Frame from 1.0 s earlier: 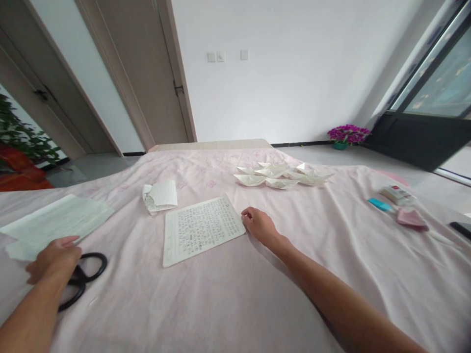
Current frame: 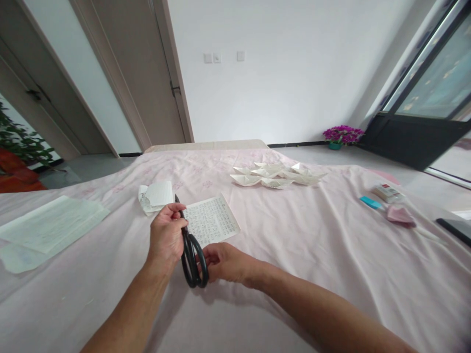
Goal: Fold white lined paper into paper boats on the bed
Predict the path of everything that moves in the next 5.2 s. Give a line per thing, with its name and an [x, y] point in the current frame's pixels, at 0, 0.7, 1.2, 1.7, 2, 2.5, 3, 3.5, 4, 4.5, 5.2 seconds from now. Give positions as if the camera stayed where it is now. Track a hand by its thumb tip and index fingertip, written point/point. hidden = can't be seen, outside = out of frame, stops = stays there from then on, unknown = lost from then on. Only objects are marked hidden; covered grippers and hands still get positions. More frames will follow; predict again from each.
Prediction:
black scissors: [189, 245] [246, 217] [248, 214] [248, 216] [250, 218] [239, 225] [234, 226] stops
thin pad of handwritten lined paper: [208, 221] [204, 228] [201, 237] [200, 249] [191, 249] [175, 260] stops
left hand: [188, 220]/[182, 209] [213, 196]/[213, 184] [220, 204]/[221, 199] [222, 224]/[227, 214] [209, 208]/[207, 207] [180, 205]/[179, 208] [173, 205]/[172, 207] stops
right hand: [198, 282]/[193, 275] [244, 234]/[239, 225] [253, 224]/[253, 221] [253, 224]/[255, 225] [255, 226]/[255, 224] [249, 234]/[247, 227] [246, 237]/[245, 228] [243, 237]/[244, 228] [244, 238]/[244, 231] [244, 237]/[245, 233] [248, 236]/[248, 236]

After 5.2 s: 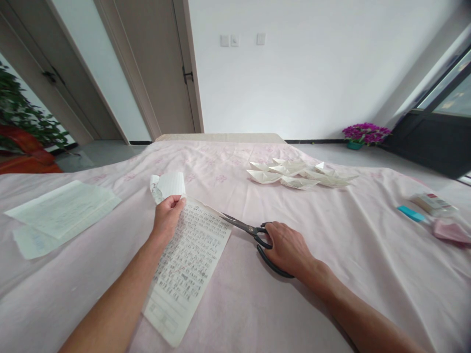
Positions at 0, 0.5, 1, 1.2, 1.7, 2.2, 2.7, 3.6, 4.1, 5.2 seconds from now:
thin pad of handwritten lined paper: [187, 263] [189, 263] [191, 263] [191, 263] [192, 264] [194, 265] [196, 266] [197, 267] [199, 268] [202, 271]
left hand: [188, 200]/[185, 202] [190, 200]/[188, 203] [192, 201]/[190, 203] [192, 201]/[190, 203] [193, 200]/[190, 203] [194, 201]/[192, 203] [198, 202]/[196, 203] [199, 202]/[197, 204] [203, 204]/[202, 206] [205, 205]/[204, 206]

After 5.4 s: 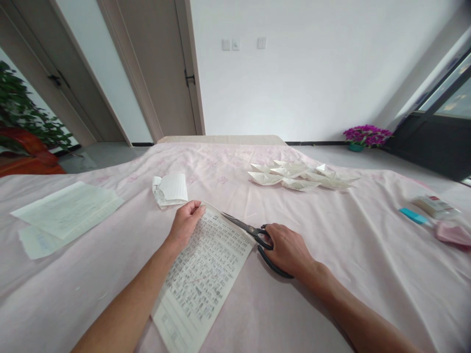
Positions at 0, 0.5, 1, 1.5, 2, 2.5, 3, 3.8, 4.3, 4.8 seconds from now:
thin pad of handwritten lined paper: [203, 273] [205, 276] [206, 276] [206, 277] [208, 279] [208, 280] [208, 281] [209, 285] stops
left hand: [207, 208]/[207, 208] [211, 211]/[213, 211] [212, 211]/[212, 211] [212, 211]/[213, 211] [216, 213]/[216, 214] [216, 214]/[217, 215] [217, 214]/[216, 216] stops
right hand: [269, 240]/[270, 243] [265, 244]/[266, 241] [267, 243]/[268, 244] [268, 243]/[270, 246] [265, 241]/[266, 242] [268, 244]/[266, 244] [266, 243]/[267, 245] [265, 241]/[264, 243] [265, 242]/[268, 245] [259, 241]/[264, 242]

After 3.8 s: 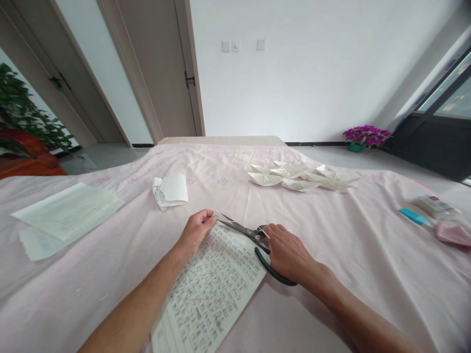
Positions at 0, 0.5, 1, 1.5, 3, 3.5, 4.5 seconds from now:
right hand: [266, 242]/[265, 244] [266, 243]/[269, 245] [260, 242]/[265, 243] [257, 246]/[263, 246] [263, 245]/[264, 245] [259, 243]/[264, 245] [261, 247]/[265, 247]

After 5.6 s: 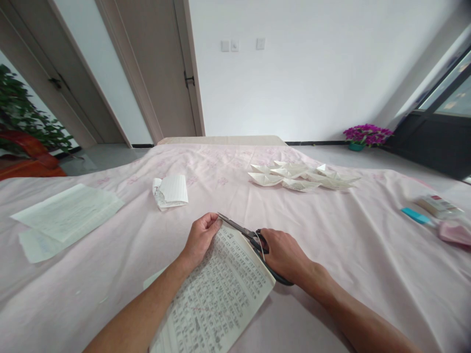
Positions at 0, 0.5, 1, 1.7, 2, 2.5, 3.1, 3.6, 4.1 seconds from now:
black scissors: [253, 236] [254, 234] [261, 222] [219, 216] [173, 197] [153, 199] [162, 200] stops
thin pad of handwritten lined paper: [215, 292] [215, 288] [208, 274] [201, 277] [201, 277] [198, 275] [246, 255] [245, 255] [244, 250]
thin paper strip: [261, 241] [259, 241] [270, 228] [239, 211] [224, 203] [224, 203] [224, 203] [233, 197] hidden
left hand: [223, 220]/[224, 222] [221, 219]/[221, 220] [213, 215]/[213, 206] [209, 205]/[215, 209] [159, 198]/[165, 196] [144, 205]/[145, 199] [193, 203]/[190, 196] [224, 205]/[227, 204] [174, 213]/[172, 211]
right hand: [261, 247]/[266, 250] [264, 243]/[266, 247] [263, 231]/[266, 234] [256, 233]/[252, 218] [258, 233]/[252, 222] [250, 247]/[240, 236] [284, 221]/[278, 213] [284, 220]/[280, 210] [270, 231]/[264, 222]

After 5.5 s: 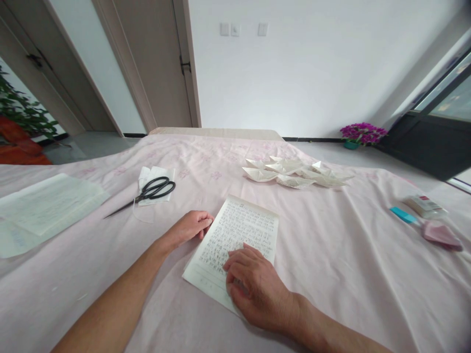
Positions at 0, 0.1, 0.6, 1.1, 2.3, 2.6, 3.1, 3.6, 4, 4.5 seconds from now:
thin pad of handwritten lined paper: [234, 245] [234, 245] [229, 252] [219, 274] [218, 255] [223, 258] [177, 263] [174, 246] [176, 248] [184, 252]
single handwritten lined sheet: hidden hidden [237, 239] [244, 248] [280, 209] [285, 204] [260, 220] [262, 222] [268, 223] [276, 217]
left hand: [214, 221]/[215, 227] [214, 221]/[216, 228] [214, 221]/[215, 228] [214, 220]/[214, 224] [212, 211]/[209, 214] [223, 215]/[224, 216] [186, 222]/[189, 218] [219, 222]/[221, 208] [221, 225]/[221, 209] [208, 220]/[213, 206]
right hand: [234, 287]/[231, 288] [224, 308]/[228, 286] [236, 286]/[232, 289] [270, 253]/[270, 256] unknown

